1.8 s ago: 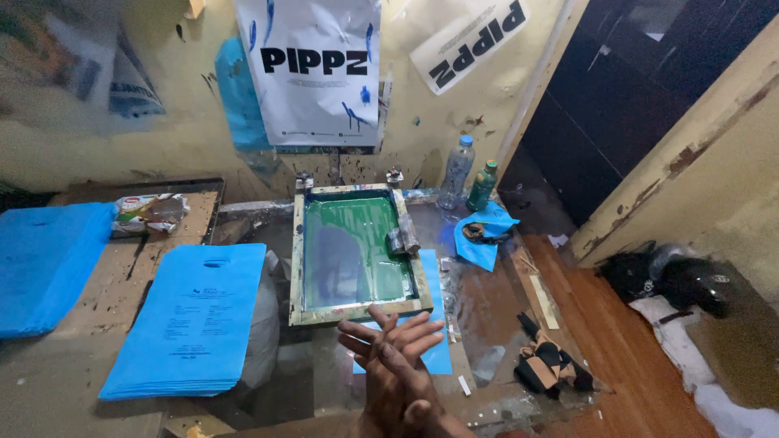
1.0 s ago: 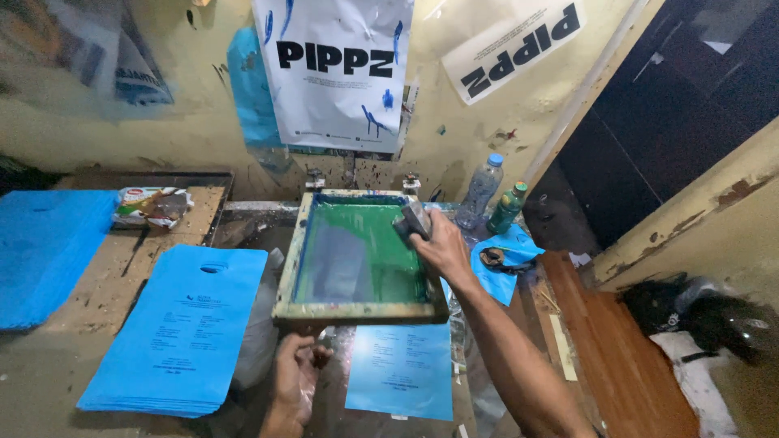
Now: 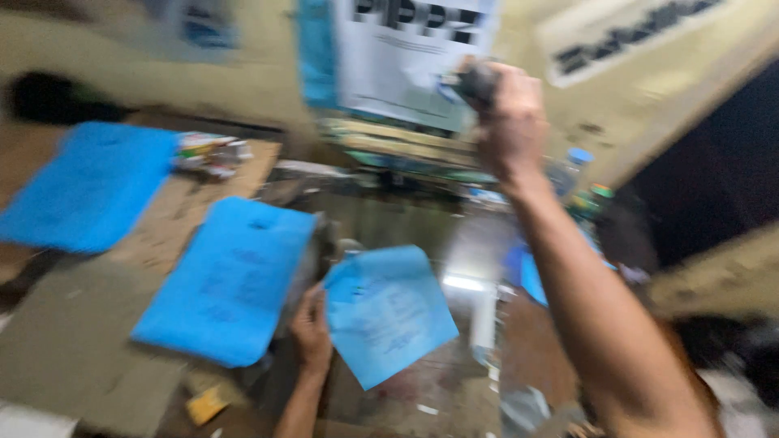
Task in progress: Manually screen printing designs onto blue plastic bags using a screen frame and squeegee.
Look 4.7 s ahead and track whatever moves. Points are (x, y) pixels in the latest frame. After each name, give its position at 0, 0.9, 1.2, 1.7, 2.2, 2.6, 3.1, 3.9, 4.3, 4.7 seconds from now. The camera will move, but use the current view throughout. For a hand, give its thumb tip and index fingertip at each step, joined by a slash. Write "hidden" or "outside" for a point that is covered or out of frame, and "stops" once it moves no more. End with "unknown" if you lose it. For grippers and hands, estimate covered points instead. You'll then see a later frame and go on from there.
wooden screen printing frame: (408, 148) (418, 153) (398, 152) (408, 149) (405, 148) (408, 147) (409, 148) (402, 247) stops
small squeegee: (472, 84) (462, 89) (467, 82) (474, 82) hidden hidden hidden (439, 248) (426, 292) (428, 297)
blue plastic bag: (389, 314) (94, 350) (94, 350) (94, 350) hidden hidden hidden hidden hidden hidden
blue plastic bag: (229, 280) (229, 280) (279, 273) (441, 330) (436, 331) stops
left hand: (319, 297)/(321, 286) (252, 324)/(256, 289) (309, 324)/(321, 295) (451, 358)/(447, 318) (402, 347)/(404, 307) (402, 347)/(404, 306) (403, 347)/(404, 304) (358, 323)/(361, 330) stops
right hand: (481, 105)/(487, 73) (481, 101)/(491, 69) (475, 99)/(484, 65) (468, 95)/(492, 62) (471, 88)/(481, 86) (477, 91)/(481, 99) (481, 93)/(487, 103) (445, 259)/(446, 233) (432, 294)/(432, 277) (434, 309)/(431, 285)

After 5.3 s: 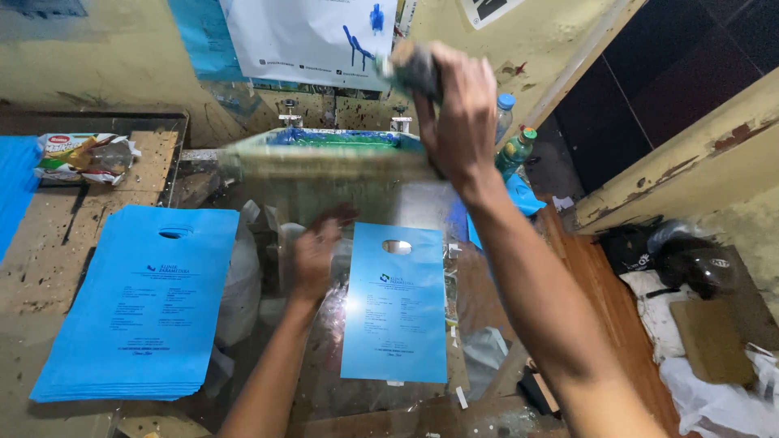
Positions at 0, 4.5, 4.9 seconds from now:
blue plastic bag: (144, 302) (395, 296) (388, 327)
left hand: (334, 233)/(344, 211) (367, 316)/(363, 284) (311, 266)/(329, 244)

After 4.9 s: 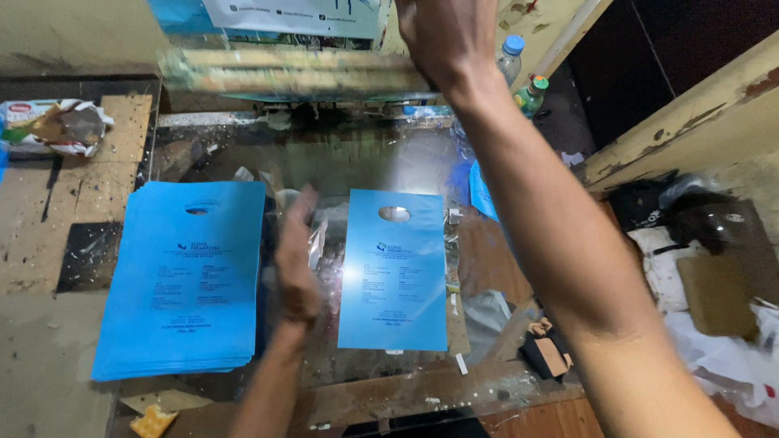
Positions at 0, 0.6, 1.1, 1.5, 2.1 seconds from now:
wooden screen printing frame: hidden (341, 195) (341, 197) (341, 199) (315, 90)
small squeegee: hidden (379, 192) (386, 213) (378, 209) outside
left hand: (302, 241)/(322, 216) (308, 291)/(307, 294) (310, 294)/(317, 299) (310, 296)/(317, 301) (368, 225)/(361, 193)

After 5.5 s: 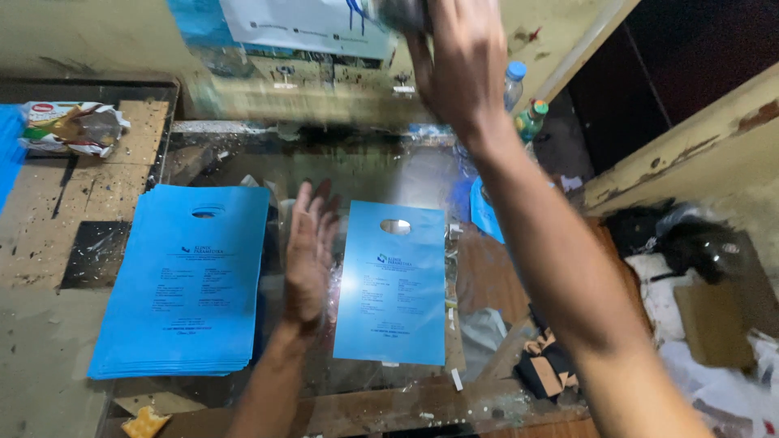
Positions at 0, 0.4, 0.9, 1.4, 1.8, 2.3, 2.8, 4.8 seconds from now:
wooden screen printing frame: (323, 100) (341, 201) (338, 202) (340, 204) (321, 135) (320, 91) (359, 98) hidden
small squeegee: (397, 12) (385, 173) (375, 236) (373, 221) (395, 60) outside outside hidden
blue plastic bag: (392, 283) (392, 283) (392, 283) (392, 283) (392, 283) (368, 272) outside (13, 399)
blue plastic bag: (186, 280) (186, 280) (186, 280) (186, 280) (186, 280) (186, 280) (186, 280) (393, 279)
left hand: (302, 222)/(312, 191) (310, 287)/(320, 289) (309, 293)/(316, 301) (309, 297)/(320, 302) (328, 219)/(341, 204) (310, 256)/(314, 245) outside (361, 300)/(357, 263)
right hand: (409, 39)/(414, 27) (399, 180)/(395, 156) (383, 237)/(380, 220) (381, 221)/(377, 214) (404, 77)/(416, 44) (413, 10)/outside outside unknown

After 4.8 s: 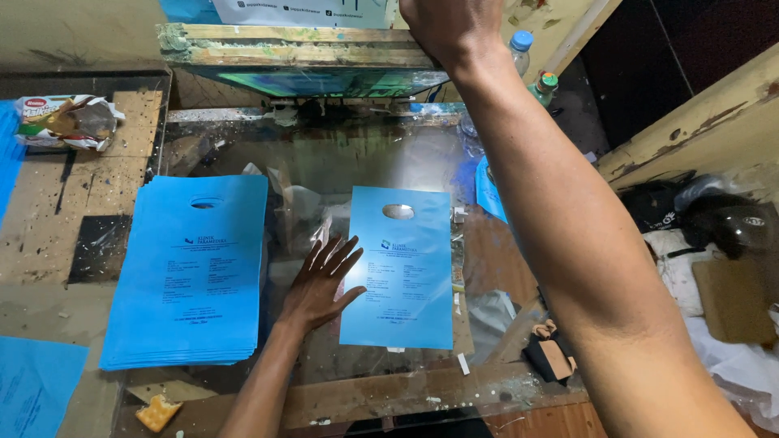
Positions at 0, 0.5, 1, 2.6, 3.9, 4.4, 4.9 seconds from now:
wooden screen printing frame: hidden hidden hidden (339, 191) hidden hidden (390, 54)
small squeegee: hidden hidden hidden (389, 181) hidden hidden outside
blue plastic bag: (398, 268) (397, 267) (373, 302) (373, 302) (35, 300) (47, 311) (47, 311)
left hand: (367, 288)/(362, 251) (366, 286)/(363, 249) (295, 216)/(305, 177) (307, 283)/(328, 290) outside (168, 436)/(143, 409) (171, 419)/(147, 403)

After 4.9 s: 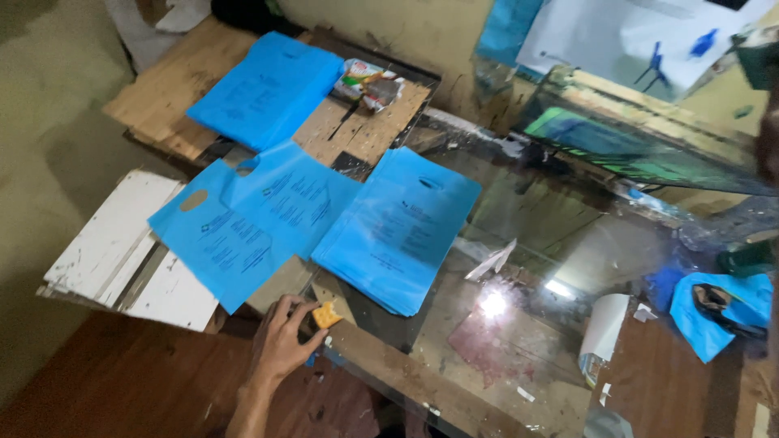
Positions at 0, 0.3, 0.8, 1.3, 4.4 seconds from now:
wooden screen printing frame: (645, 140) (634, 139) (624, 153) (630, 157) (638, 142)
small squeegee: (760, 58) (761, 60) (761, 75) (775, 91) (771, 64)
yellow cracker: (325, 316) (328, 324) hidden hidden (328, 333)
left hand: (324, 328)/(317, 304) (320, 341)/(320, 315) outside (363, 313)/(374, 310) (334, 333)/(329, 302)
right hand: (766, 90)/(763, 61) (760, 67)/outside (758, 88)/outside (763, 92)/(778, 65) (772, 71)/outside

